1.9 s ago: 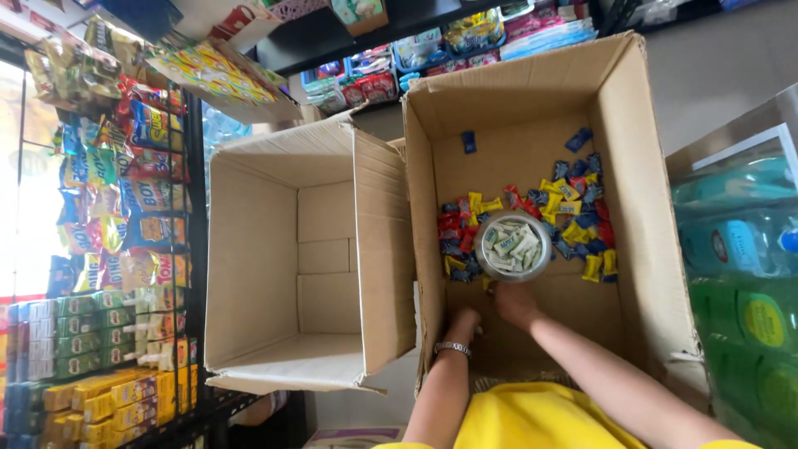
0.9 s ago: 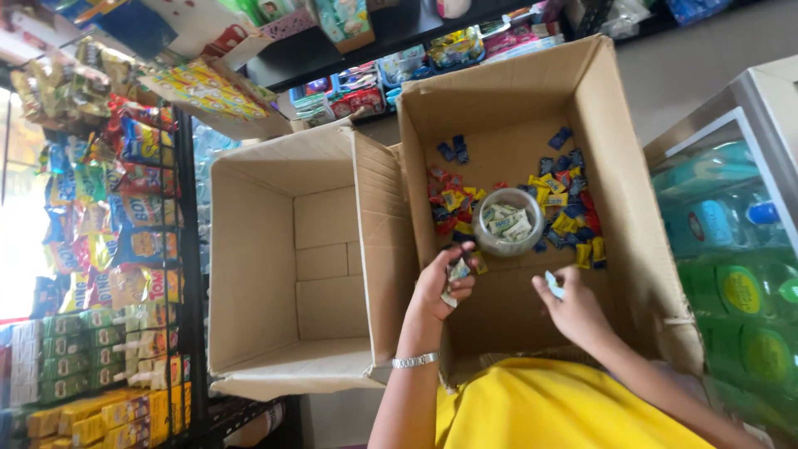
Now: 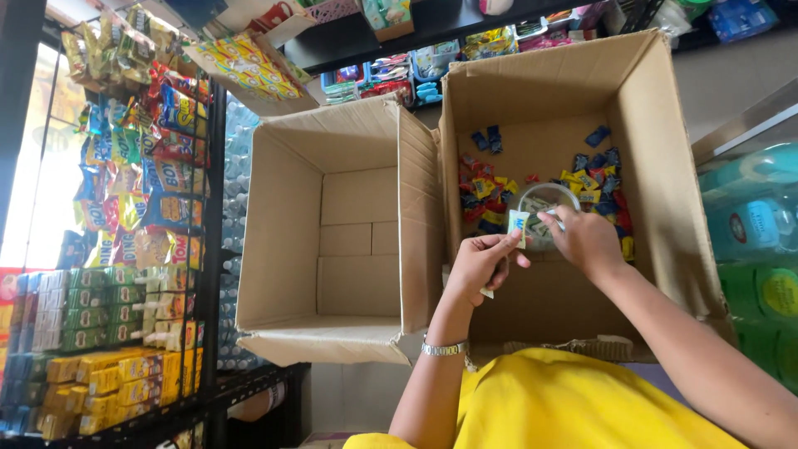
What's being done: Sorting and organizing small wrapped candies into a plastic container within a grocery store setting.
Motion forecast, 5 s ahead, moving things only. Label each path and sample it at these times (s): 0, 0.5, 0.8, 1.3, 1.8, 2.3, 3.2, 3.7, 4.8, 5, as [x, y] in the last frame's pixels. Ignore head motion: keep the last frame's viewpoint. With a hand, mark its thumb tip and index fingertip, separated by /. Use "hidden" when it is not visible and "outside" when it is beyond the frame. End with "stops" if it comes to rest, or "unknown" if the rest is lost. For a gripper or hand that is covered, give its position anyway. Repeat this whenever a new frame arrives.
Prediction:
clear plastic jar: [545, 215] [554, 272] [555, 254] [560, 263] stops
handful of white-green wrapped candies: [509, 237] [542, 254] [544, 243] [545, 254] [549, 257] stops
handful of white-green wrapped candies: [557, 223] [577, 268] [591, 263] [591, 265] [621, 261] [609, 269] [648, 255] [590, 272] [645, 278] [648, 284]
left hand: [513, 231]/[527, 242] [545, 260]/[537, 275] [548, 251]/[537, 265] [541, 264]/[537, 273] [547, 266]/[538, 272] [546, 270]/[540, 271] [544, 272]/[538, 273] [541, 270]/[535, 273] [543, 269]/[537, 272] [557, 272]/[549, 269]
right hand: [543, 218]/[559, 220] [558, 259]/[569, 259] [570, 242]/[576, 244] [569, 253]/[578, 254] [604, 257]/[622, 255] [596, 270]/[601, 258] [636, 258]/[619, 260] [599, 288]/[607, 289] [625, 251]/[610, 256] [626, 248]/[611, 259]

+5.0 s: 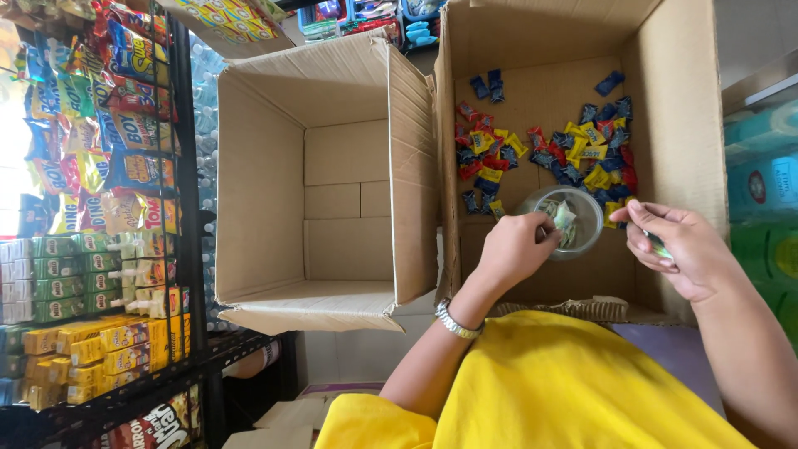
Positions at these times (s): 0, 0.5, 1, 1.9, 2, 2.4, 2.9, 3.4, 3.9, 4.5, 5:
handful of white-green wrapped candies: [557, 221] [539, 237] [551, 227] [529, 253] [517, 251] [501, 256] [500, 258] [526, 245] hidden hidden hidden
handful of white-green wrapped candies: [657, 246] [650, 238] [647, 240] [654, 241] [656, 234] [590, 214] [576, 216] hidden hidden [646, 240] [600, 211]
left hand: [561, 236]/[553, 232] [553, 210]/[547, 200] [554, 224]/[562, 190] [547, 181]/[569, 193] [519, 174]/[544, 183] [492, 192]/[500, 197] [489, 195]/[495, 201] [517, 173]/[529, 181] [623, 191]/[613, 193] [538, 154]/[559, 152] [454, 180]/[480, 158]
right hand: [636, 208]/[618, 220] [640, 210]/[616, 207] [640, 217]/[618, 207] [648, 230]/[627, 208] [649, 221]/[634, 202] [594, 205]/[602, 206] [586, 211]/[592, 208] [647, 199]/[658, 216] [645, 223]/[652, 238] [688, 179]/[620, 191] [651, 155]/[593, 172]

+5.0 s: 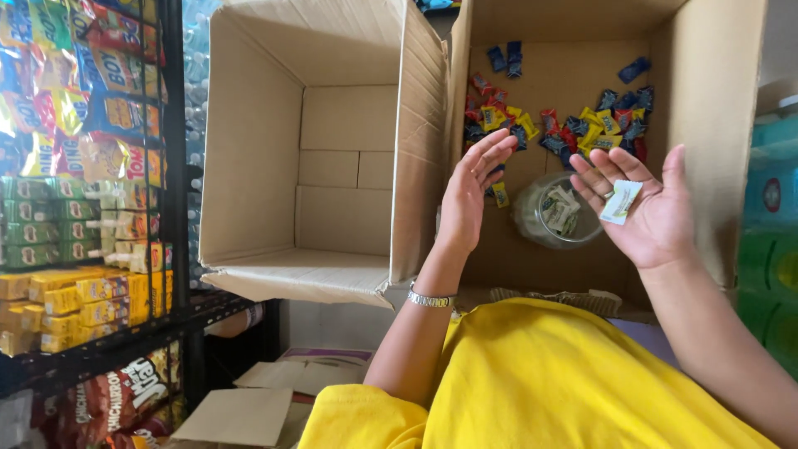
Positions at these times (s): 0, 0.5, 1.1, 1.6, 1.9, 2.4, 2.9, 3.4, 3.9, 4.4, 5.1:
handful of white-green wrapped candies: [620, 202] [598, 210] hidden hidden hidden hidden hidden hidden hidden hidden hidden
handful of blue wrapped candies: hidden hidden hidden hidden hidden [611, 179] [586, 167] [594, 161] [586, 160] [588, 150] [584, 166]
left hand: [470, 154]/[501, 132] [472, 153]/[496, 133] [518, 145]/[526, 138] [499, 193]/[495, 172] [514, 164]/[512, 160] [543, 137]/[557, 128] [542, 147]/[545, 138] [523, 152]/[528, 137] [527, 131]/[513, 138] [520, 126]/[509, 127] [475, 153]/[468, 146]
right hand: [685, 146]/[621, 159] [692, 158]/[621, 200] [697, 110]/[713, 133] [605, 195]/[622, 188] [590, 168]/[602, 158] [622, 172]/[606, 164] [567, 164]/[585, 182] [580, 154]/[586, 155] [578, 155]/[592, 147] [593, 127]/[576, 145] [579, 156]/[573, 161]

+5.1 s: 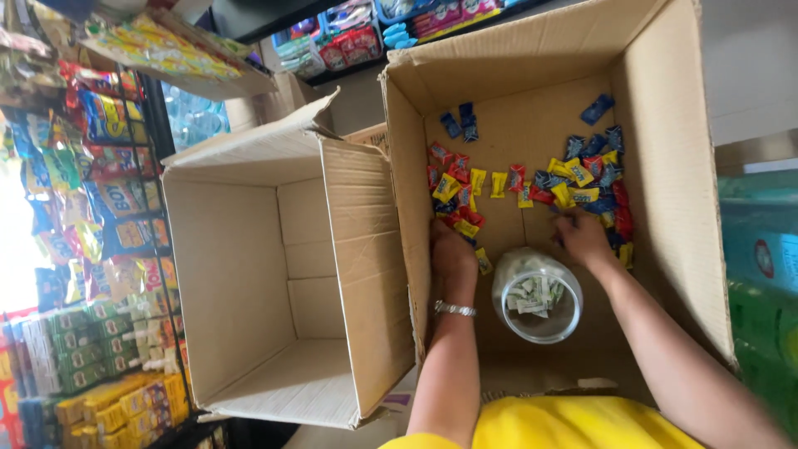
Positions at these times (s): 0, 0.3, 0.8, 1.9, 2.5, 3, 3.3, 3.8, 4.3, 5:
handful of blue wrapped candies: [567, 226] [618, 243] [611, 220] [550, 189] [644, 302] [636, 338] [596, 326] [561, 327] [632, 319] [664, 343]
handful of blue wrapped candies: hidden hidden hidden [450, 262] [491, 330] [494, 339] [497, 354] [493, 354] [495, 356] [529, 336]
left hand: [451, 229]/[442, 223] [453, 220]/[447, 219] [453, 217]/[438, 197] [438, 247]/[457, 258] [490, 319]/[511, 322] [494, 334]/[508, 346] [513, 364]/[509, 351] [510, 362]/[499, 371] [511, 364]/[500, 369] [539, 349]/[514, 338]
right hand: [558, 218]/[556, 219] [620, 215]/[608, 236] [608, 194]/[593, 194] [540, 194]/[563, 193] [645, 267]/[628, 287] [637, 299]/[620, 321] [586, 312]/[590, 310] [545, 320]/[564, 317] [645, 269]/[622, 296] [659, 309]/[657, 321]

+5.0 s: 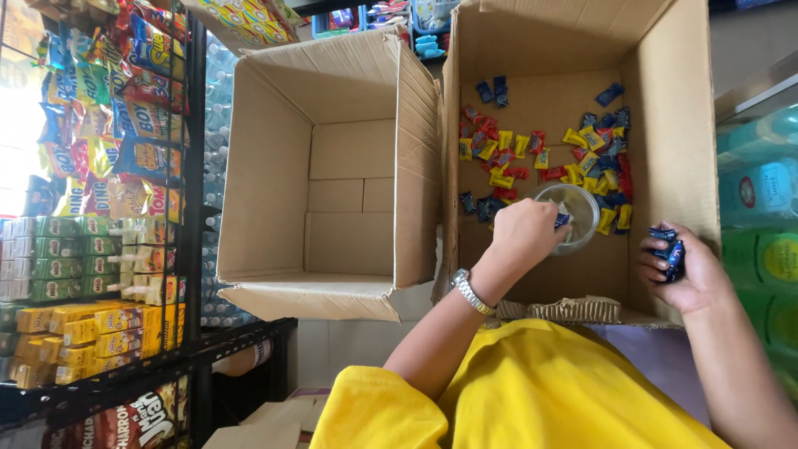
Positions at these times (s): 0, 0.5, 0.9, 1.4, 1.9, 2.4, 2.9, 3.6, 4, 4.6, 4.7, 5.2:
handful of blue wrapped candies: [668, 253] [658, 241] [606, 229] [656, 226] [734, 258] [670, 242] [606, 201] [710, 199] [708, 224] [577, 211] [557, 216] [614, 227]
handful of blue wrapped candies: [561, 221] [513, 194] [512, 215] [529, 214] [566, 221] [539, 204] [496, 207] [569, 200] [543, 201] [509, 203] [504, 203] [492, 210]
left hand: [569, 230]/[547, 225] [533, 184]/[530, 188] [517, 221]/[522, 201] [536, 219]/[525, 221] [566, 223]/[559, 216] [561, 197]/[551, 204] [491, 201]/[502, 212] [586, 202]/[578, 200] [587, 205]/[574, 208] [503, 187]/[511, 173] [502, 200]/[507, 179] [490, 207]/[491, 188]
right hand: [667, 224]/[664, 234] [655, 209]/[633, 205] [588, 223]/[596, 218] [643, 185]/[620, 197] [726, 223]/[703, 227] [666, 208]/[649, 216] [588, 179]/[597, 185] [712, 158]/[687, 176] [706, 197]/[684, 206] [576, 219]/[572, 205] [566, 227]/[569, 224] [560, 235]/[555, 236]

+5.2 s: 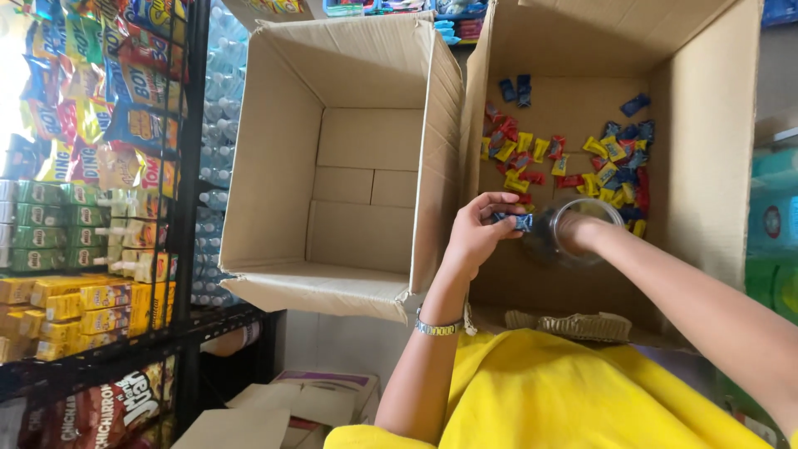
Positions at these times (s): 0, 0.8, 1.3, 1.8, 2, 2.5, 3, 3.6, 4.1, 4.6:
handful of blue wrapped candies: [636, 247] [763, 284] [747, 276] [610, 218] [562, 223] [575, 226] [589, 229] [573, 232] [562, 234] [562, 234]
left hand: [514, 219]/[516, 199] [598, 229]/[595, 231] [567, 239]/[560, 238] [550, 199]/[552, 185] [474, 204]/[481, 195] [435, 213]/[449, 205] [516, 201]/[528, 196] [512, 209]/[523, 205] [536, 181]/[534, 175] [504, 205]/[510, 182]
right hand: [576, 246]/[570, 246] [771, 248]/[747, 252] [764, 247]/[740, 235] [596, 224]/[597, 224] [561, 228]/[566, 217] [558, 233]/[559, 236] [597, 231]/[579, 211] [551, 232]/[544, 240] [637, 158]/[639, 159] [631, 173]/[628, 166]

